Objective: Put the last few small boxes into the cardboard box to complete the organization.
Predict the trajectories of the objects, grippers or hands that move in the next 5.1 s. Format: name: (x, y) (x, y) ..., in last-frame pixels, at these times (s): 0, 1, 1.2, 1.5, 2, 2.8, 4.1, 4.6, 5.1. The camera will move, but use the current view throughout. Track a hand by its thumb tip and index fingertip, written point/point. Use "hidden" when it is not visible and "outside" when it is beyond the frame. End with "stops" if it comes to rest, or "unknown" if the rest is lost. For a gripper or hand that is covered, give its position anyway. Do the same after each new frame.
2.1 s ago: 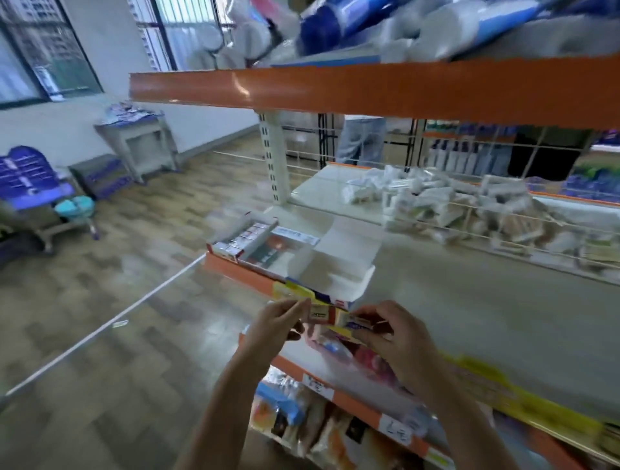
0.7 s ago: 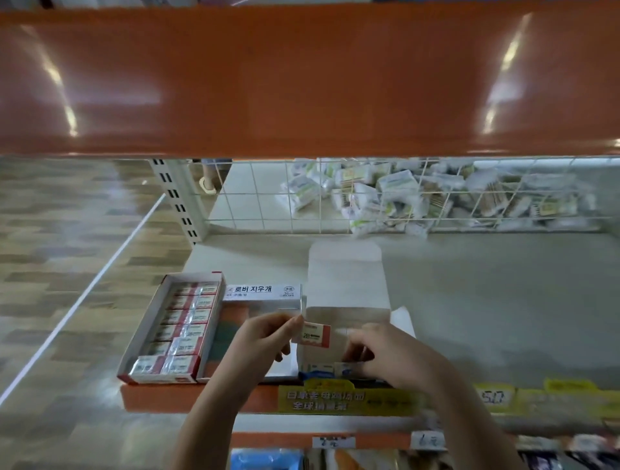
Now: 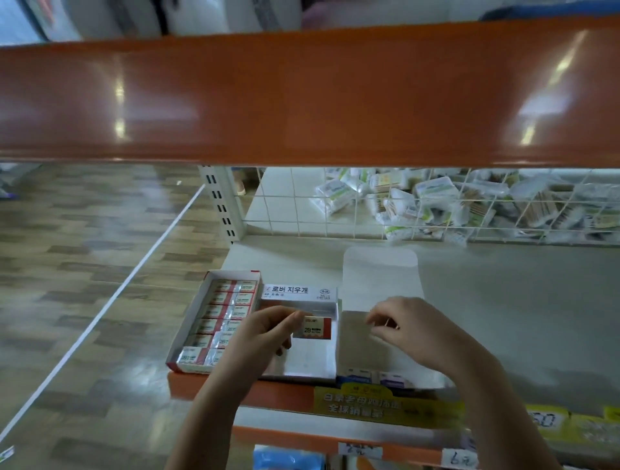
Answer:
red and white boxed eraser: (316, 328) (199, 334) (198, 334) (199, 332) hidden hidden hidden hidden hidden
left hand: (299, 317)/(312, 320) (198, 314)/(200, 318) (200, 314)/(200, 319) (208, 320)/(209, 319) (295, 276)/(296, 270) outside outside outside outside
right hand: (367, 324)/(359, 319) (240, 325)/(245, 323) (239, 325)/(246, 323) (239, 325)/(247, 324) (293, 295)/(298, 276) outside outside outside outside

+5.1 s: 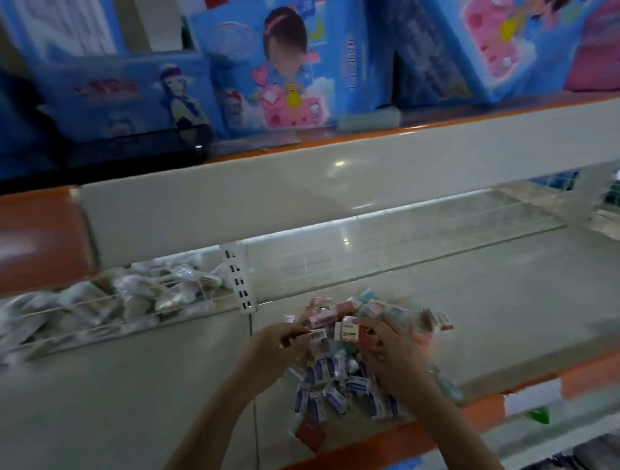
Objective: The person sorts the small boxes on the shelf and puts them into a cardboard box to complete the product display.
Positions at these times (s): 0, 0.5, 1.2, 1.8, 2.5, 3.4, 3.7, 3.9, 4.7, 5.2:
red and white boxed eraser: (312, 337) (111, 425) outside outside outside outside outside outside outside outside
red and white boxed eraser: (352, 332) (151, 411) outside outside outside outside stops
left hand: (309, 337)/(317, 338) (96, 409)/(106, 454) outside outside outside outside outside outside outside outside
right hand: (355, 339)/(350, 317) (167, 419)/(157, 388) outside outside outside outside outside outside outside outside

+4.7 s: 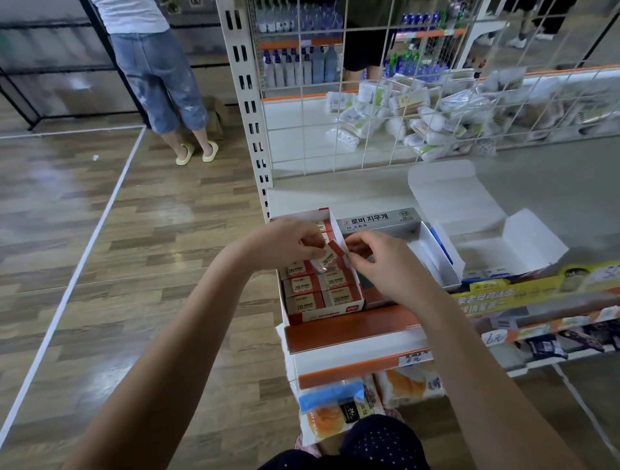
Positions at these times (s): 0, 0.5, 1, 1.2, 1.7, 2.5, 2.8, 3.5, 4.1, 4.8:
left hand: (326, 250)/(323, 251) (328, 256)/(336, 252) (364, 217)/(360, 214) (451, 205)/(444, 189) outside outside outside outside outside outside
right hand: (344, 250)/(340, 237) (345, 249)/(341, 238) (380, 229)/(370, 207) (455, 213)/(448, 186) outside outside outside outside outside outside

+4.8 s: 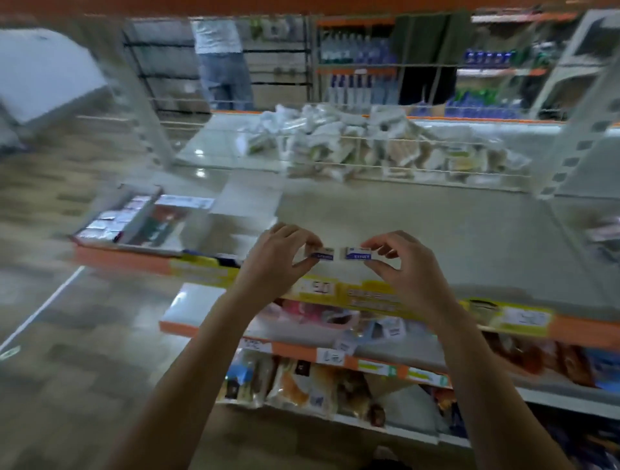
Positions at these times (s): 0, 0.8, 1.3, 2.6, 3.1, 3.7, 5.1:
blue and white boxed eraser: (322, 254) (206, 226) (214, 221) (234, 236) (250, 247) (251, 251) hidden
blue and white boxed eraser: (356, 254) (232, 223) (245, 233) (250, 262) (252, 261) (252, 261) hidden
left hand: (313, 258)/(315, 245) (208, 230)/(208, 220) (218, 222)/(223, 214) (235, 238)/(239, 229) (253, 248)/(259, 240) (258, 226)/(265, 230) outside
right hand: (365, 261)/(359, 247) (238, 223)/(233, 218) (249, 231)/(244, 226) (251, 250)/(245, 252) (271, 227)/(268, 220) (275, 230)/(277, 227) outside

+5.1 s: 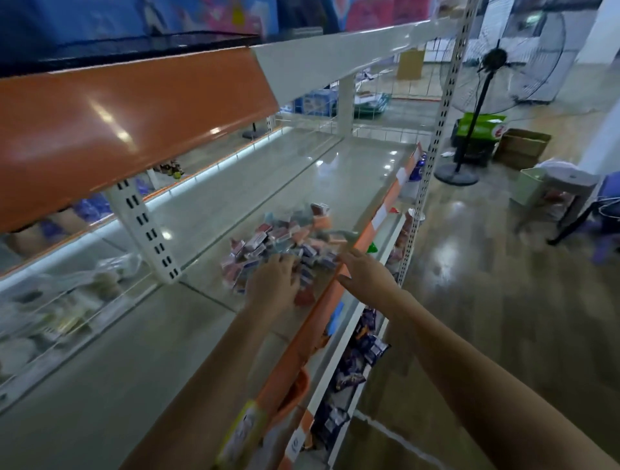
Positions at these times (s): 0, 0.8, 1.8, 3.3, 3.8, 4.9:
blue and white boxed eraser: hidden (322, 256) outside hidden hidden hidden
left hand: (296, 273)/(293, 256) (284, 272)/(276, 258) outside unknown
right hand: (338, 272)/(337, 257) (320, 259)/(313, 242) outside unknown

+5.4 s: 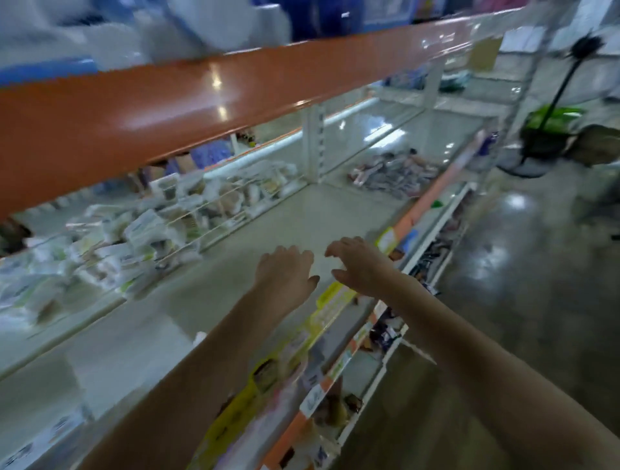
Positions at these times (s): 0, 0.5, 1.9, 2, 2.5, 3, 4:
red and white boxed eraser: hidden hidden (388, 163) (389, 164) (395, 165) (362, 208) (152, 395)
teal wrapped eraser: hidden hidden (421, 166) (420, 166) (411, 159) (368, 195) (170, 339)
left hand: (319, 271)/(308, 257) (420, 224)/(405, 216) (389, 163)/(382, 159) (390, 165)/(382, 158) (396, 171)/(391, 162) (362, 211)/(356, 208) (123, 404)/(142, 416)
right hand: (330, 267)/(324, 248) (434, 225)/(428, 212) (426, 168)/(423, 165) (426, 168)/(422, 164) (418, 162)/(411, 153) (376, 198)/(367, 189) (181, 332)/(178, 339)

